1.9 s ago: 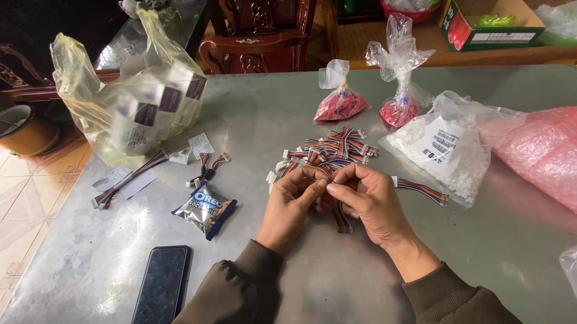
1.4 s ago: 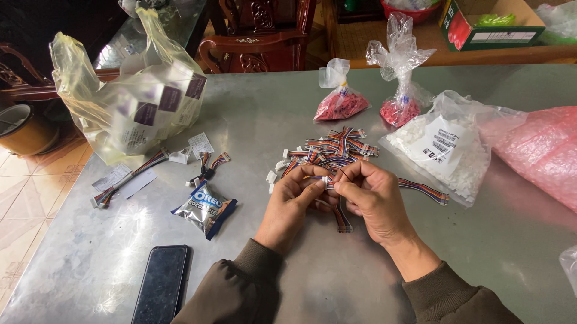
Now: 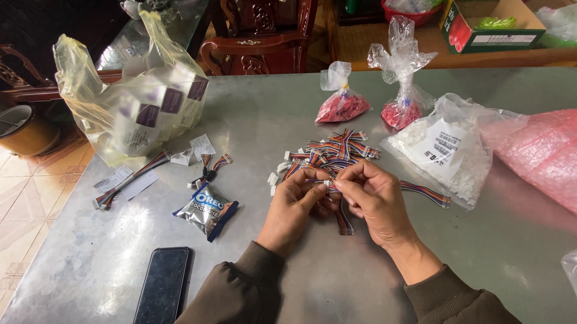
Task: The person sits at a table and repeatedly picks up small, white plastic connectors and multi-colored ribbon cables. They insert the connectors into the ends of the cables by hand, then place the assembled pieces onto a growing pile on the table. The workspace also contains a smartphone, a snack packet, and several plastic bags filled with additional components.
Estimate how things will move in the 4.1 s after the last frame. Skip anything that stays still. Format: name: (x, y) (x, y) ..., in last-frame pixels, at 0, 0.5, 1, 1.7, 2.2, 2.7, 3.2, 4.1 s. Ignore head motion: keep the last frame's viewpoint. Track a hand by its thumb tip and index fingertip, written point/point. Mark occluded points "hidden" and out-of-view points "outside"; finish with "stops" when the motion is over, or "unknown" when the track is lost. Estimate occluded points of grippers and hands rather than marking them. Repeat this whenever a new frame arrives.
multicolored ribbon cable: (341, 186) (341, 188) (341, 188) (362, 181) (410, 181) hidden hidden (417, 196)
small white plastic connector: (327, 184) (328, 185) (328, 184) (347, 176) (397, 172) hidden hidden (397, 172)
multicolored ribbon cable: (343, 218) (343, 218) (343, 218) (343, 218) (343, 218) (338, 210) (326, 188) (339, 183)
left hand: (326, 186)/(331, 178) (325, 188)/(331, 180) (325, 187)/(330, 180) (311, 175)/(317, 170) (293, 186)/(302, 175) (328, 212)/(339, 212) (322, 194)/(328, 187) (329, 184)/(328, 183)
right hand: (335, 184)/(341, 185) (335, 187)/(341, 189) (333, 188)/(340, 191) (350, 180)/(354, 179) (389, 175)/(396, 167) (364, 178)/(363, 173) (361, 170)/(360, 167) (347, 173)/(348, 184)

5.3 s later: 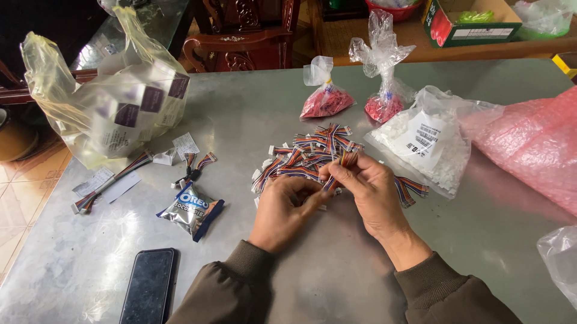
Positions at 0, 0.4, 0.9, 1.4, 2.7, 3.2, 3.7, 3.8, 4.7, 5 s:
multicolored ribbon cable: (338, 171) (347, 169) (327, 172) (326, 175) (328, 177) (327, 175) (333, 173) (333, 172) (329, 175) (329, 176)
small white plastic connector: hidden hidden (304, 173) (307, 173) (311, 178) stops
left hand: (328, 196)/(327, 194) (326, 208)/(321, 201) (305, 176)/(306, 169) (307, 173)/(309, 168) (308, 178)/(315, 171) (313, 178)/(317, 175) (314, 184)/(317, 170) stops
right hand: (331, 164)/(330, 167) (334, 169)/(335, 170) (323, 177)/(326, 177) (318, 185)/(320, 184) (318, 187)/(320, 187) (320, 184)/(321, 184) (323, 185)/(328, 181) (322, 186)/(327, 181) (319, 188)/(326, 185) (317, 186)/(324, 185)

